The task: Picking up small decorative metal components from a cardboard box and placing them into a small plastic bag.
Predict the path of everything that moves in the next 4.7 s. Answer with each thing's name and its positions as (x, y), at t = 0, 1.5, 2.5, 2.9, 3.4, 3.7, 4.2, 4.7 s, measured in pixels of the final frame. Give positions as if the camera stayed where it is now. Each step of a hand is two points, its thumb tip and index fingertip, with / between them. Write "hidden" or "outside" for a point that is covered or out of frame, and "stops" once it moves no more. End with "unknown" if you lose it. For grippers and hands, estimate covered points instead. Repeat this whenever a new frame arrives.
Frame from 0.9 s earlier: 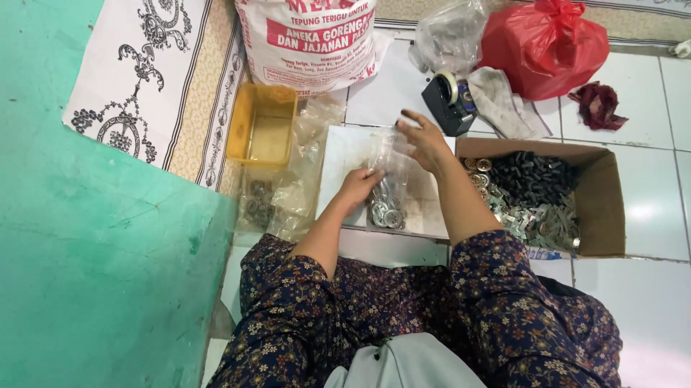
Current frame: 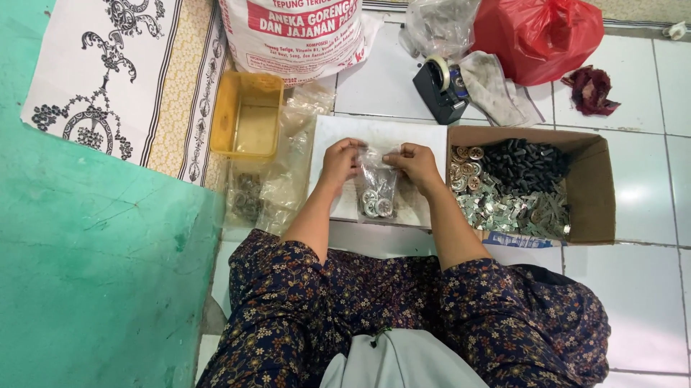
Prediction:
small clear plastic bag of metal components: (377, 188) (383, 202) (379, 198) stops
left hand: (356, 152)/(365, 146) (377, 188)/(377, 167) (373, 191)/(364, 174) stops
right hand: (385, 160)/(392, 159) (379, 204)/(381, 179) (462, 95)/(463, 92) (457, 95)/(468, 96) (462, 91)/(479, 92) (467, 114)/(483, 109) (440, 123)/(439, 122) (383, 193)/(386, 198)

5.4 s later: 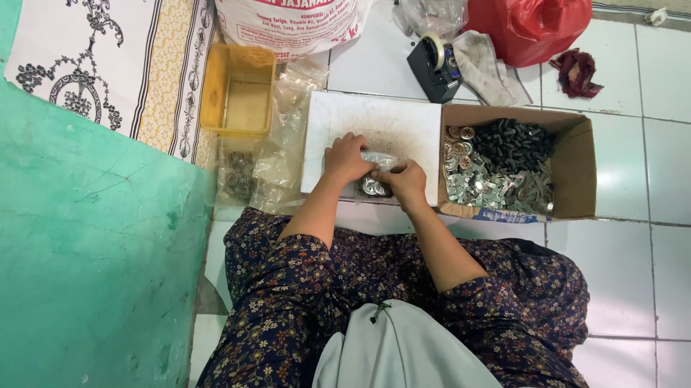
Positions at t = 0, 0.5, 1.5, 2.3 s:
small clear plastic bag of metal components: (377, 176) (385, 171) (378, 162) (369, 154)
left hand: (377, 168)/(365, 151) (382, 167)/(384, 151) (375, 139)/(353, 131) (369, 158)/(337, 149)
right hand: (375, 178)/(392, 175) (366, 188)/(386, 176) (398, 156)/(412, 138) (386, 163)/(397, 141)

